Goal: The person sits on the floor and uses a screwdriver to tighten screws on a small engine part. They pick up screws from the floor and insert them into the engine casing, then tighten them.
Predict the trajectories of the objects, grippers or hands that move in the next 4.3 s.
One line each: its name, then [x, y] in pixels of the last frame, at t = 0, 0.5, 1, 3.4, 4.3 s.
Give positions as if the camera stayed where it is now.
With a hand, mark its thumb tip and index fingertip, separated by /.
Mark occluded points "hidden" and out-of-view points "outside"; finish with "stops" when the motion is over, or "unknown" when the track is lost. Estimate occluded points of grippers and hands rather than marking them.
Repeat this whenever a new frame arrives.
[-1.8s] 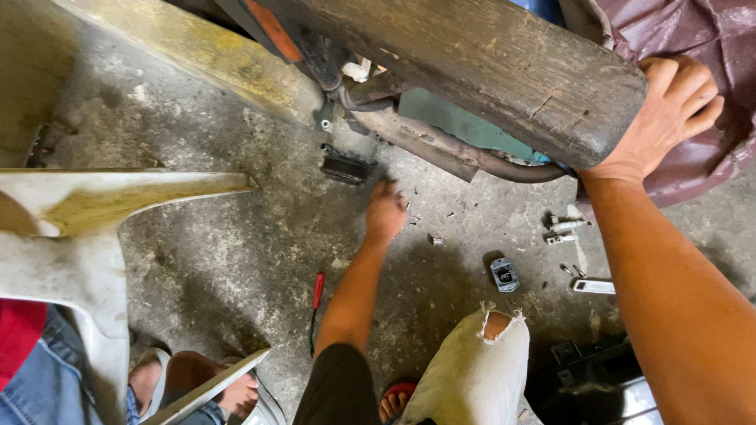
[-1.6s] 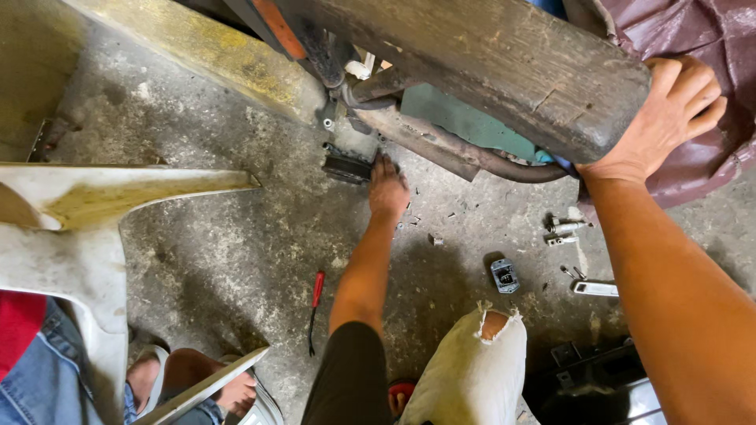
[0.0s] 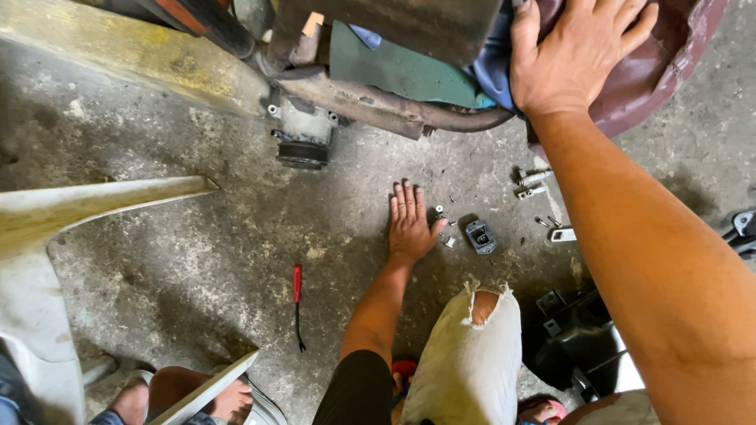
small black electrical module: [481, 237] [471, 230] [464, 218] stops
handful of small screws: [444, 237] [437, 223] [431, 210] stops
left hand: [443, 220]/[413, 188] [465, 226]/[447, 192] [456, 166]/[456, 127] [511, 131]/[471, 93] [568, 267]/[546, 238]

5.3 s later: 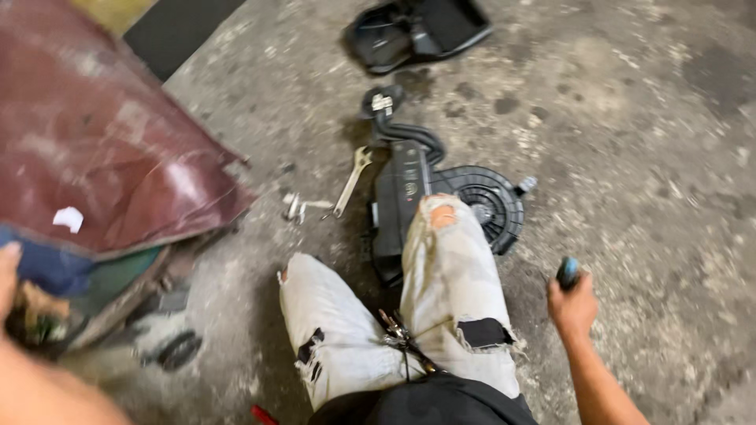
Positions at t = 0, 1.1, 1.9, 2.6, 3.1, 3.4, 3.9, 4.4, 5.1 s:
screwdriver with dark green and blue handle: [568, 274] [349, 182] [345, 182] [333, 202] [333, 203] [335, 203] [336, 200] [274, 197] [297, 220]
smartphone: hidden hidden hidden hidden hidden hidden outside [80, 220] hidden
left hand: [74, 244]/[57, 248] outside outside outside outside outside/[317, 417] outside [116, 236]/[55, 246] [278, 263]/[273, 257]
right hand: [552, 278]/[580, 273] [335, 188]/[338, 176] [332, 189]/[336, 179] [322, 207]/[320, 192] [326, 210]/[323, 194] [327, 210]/[324, 193] [326, 207]/[325, 191] [264, 213]/[259, 194] [289, 241]/[293, 209]

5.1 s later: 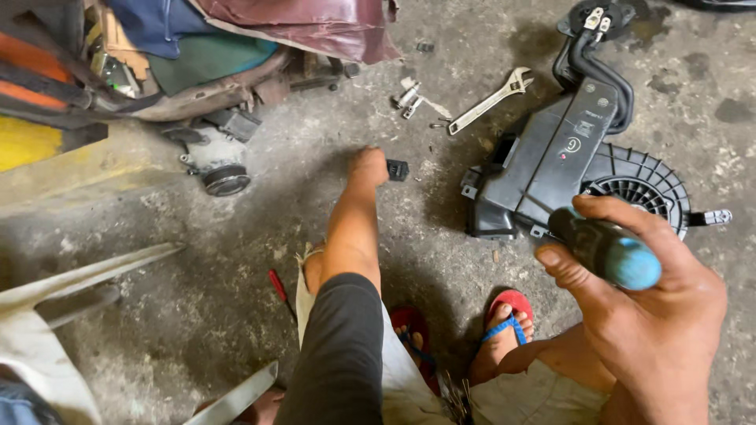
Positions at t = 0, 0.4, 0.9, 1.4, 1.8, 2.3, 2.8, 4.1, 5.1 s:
screwdriver with dark green and blue handle: [579, 233] [558, 176] [473, 157] [438, 161] [430, 160] [441, 162] [451, 161] [443, 183] [615, 169]
handful of small screws: hidden hidden [370, 187] [367, 190] [366, 189] [360, 189] [371, 190] [348, 171] [487, 140]
left hand: [385, 174]/[382, 162] [399, 162]/[393, 158] [378, 196]/[359, 185] [364, 192]/[357, 189] [359, 196]/[359, 188] [353, 187]/[352, 183] [374, 188]/[368, 189] [336, 148]/[343, 154] [484, 101]/[490, 108]
right hand: [542, 252]/[581, 211] [559, 224]/[557, 199] [475, 196]/[475, 182] [445, 195]/[443, 182] [440, 194]/[437, 182] [449, 200]/[448, 186] [455, 193]/[457, 179] [457, 212]/[441, 196] [647, 183]/[638, 166]

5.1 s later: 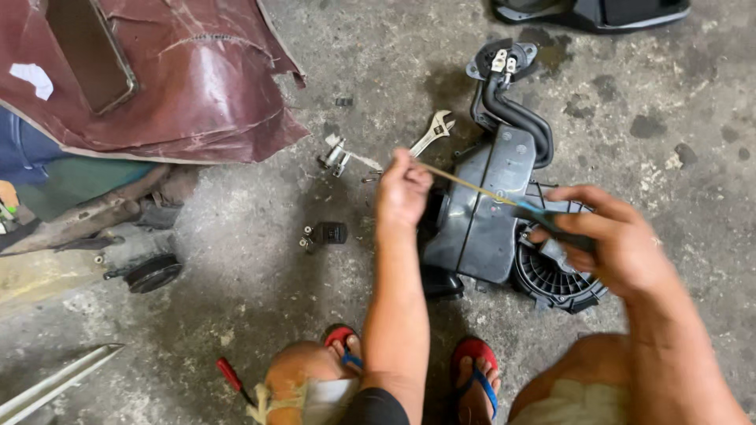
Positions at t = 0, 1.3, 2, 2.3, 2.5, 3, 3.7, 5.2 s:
screwdriver with dark green and blue handle: [523, 209] [478, 171] [438, 159] [441, 150] [448, 149] [446, 147] stops
handful of small screws: [412, 179] [498, 193] hidden hidden hidden [427, 182] stops
left hand: [396, 150]/[404, 155] [478, 176]/[492, 166] [496, 180]/[501, 180] [435, 171]/[443, 165] [428, 166]/[433, 157] [421, 167]/[425, 160] stops
right hand: [554, 220]/[543, 203] [498, 185]/[494, 168] [446, 159]/[460, 122] [444, 139]/[461, 107] [447, 132]/[466, 101] [437, 132]/[459, 99] [438, 135]/[449, 94] [429, 120]/[466, 98]

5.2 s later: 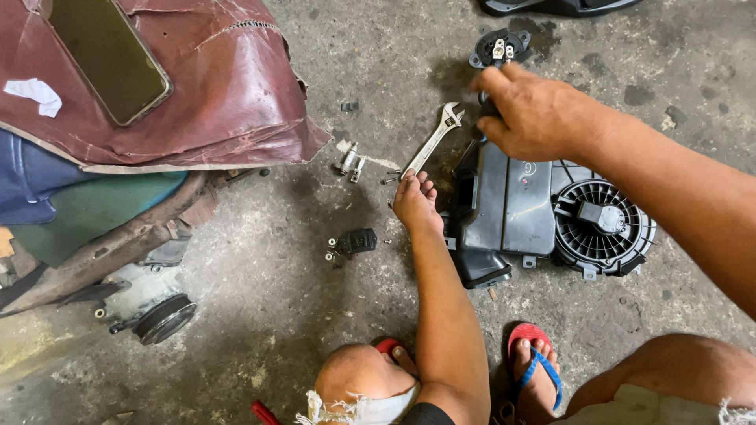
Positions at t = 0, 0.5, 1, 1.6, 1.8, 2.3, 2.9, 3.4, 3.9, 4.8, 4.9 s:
screwdriver with dark green and blue handle: [482, 138] [475, 141] [476, 145] [482, 158] [484, 162] [488, 171] [545, 243] [592, 252] [552, 254] [501, 249] [499, 250]
handful of small screws: [424, 190] [427, 192] [429, 192] [441, 200] [446, 198] [416, 233] [460, 221] [470, 234] [500, 231] stops
left hand: [411, 176]/[413, 170] [415, 178]/[417, 172] [417, 180]/[417, 174] [426, 182]/[427, 175] [431, 185]/[430, 180] [404, 223]/[405, 216] [437, 202]/[448, 203] [462, 213]/[470, 215] [476, 218]/[490, 209] [472, 220]/[488, 215] [472, 220]/[488, 215]
right hand: [467, 117]/[497, 94] [476, 119]/[518, 103] [468, 120]/[504, 99] [479, 125]/[495, 97] [484, 123]/[504, 105] [489, 163]/[488, 129] [593, 248]/[585, 227] [653, 251]/[633, 248] [584, 266]/[580, 242] [524, 267]/[521, 243] [530, 267]/[520, 249]

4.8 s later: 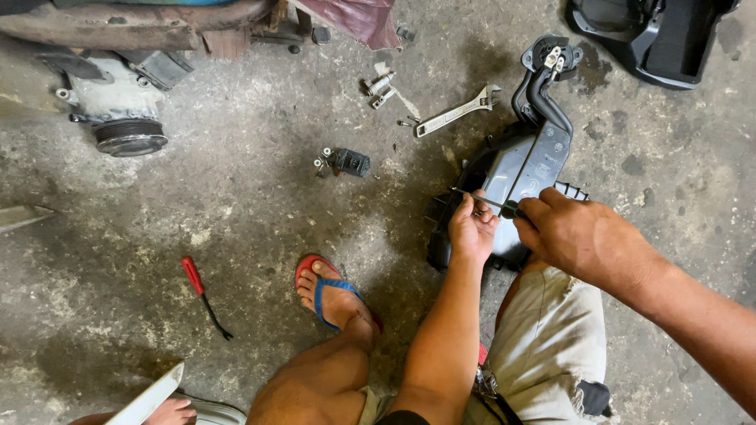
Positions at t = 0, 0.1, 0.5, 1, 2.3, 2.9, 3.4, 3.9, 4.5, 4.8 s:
screwdriver with dark green and blue handle: [508, 209] [506, 209] [499, 204] [497, 203] [491, 195] [507, 185] [496, 182] [498, 187] [494, 185] [485, 185]
handful of small screws: [480, 213] [480, 213] [478, 213] [477, 211] [480, 210] [481, 210] [482, 211] [480, 210] [405, 187] [400, 179]
left hand: [464, 194]/[480, 195] [464, 193]/[480, 195] [462, 194]/[475, 195] [462, 193]/[474, 196] [464, 192]/[476, 194] [469, 191]/[477, 192] [467, 193]/[476, 194] [466, 194]/[474, 186] [405, 179]/[411, 170] [398, 170]/[401, 162]
right hand: [523, 231]/[527, 211] [527, 233]/[524, 216] [532, 228]/[521, 213] [529, 229]/[516, 213] [526, 220]/[492, 196] [533, 202]/[505, 180] [531, 202]/[498, 189] [512, 196]/[504, 159] [506, 189]/[507, 171] [491, 193]/[487, 170]

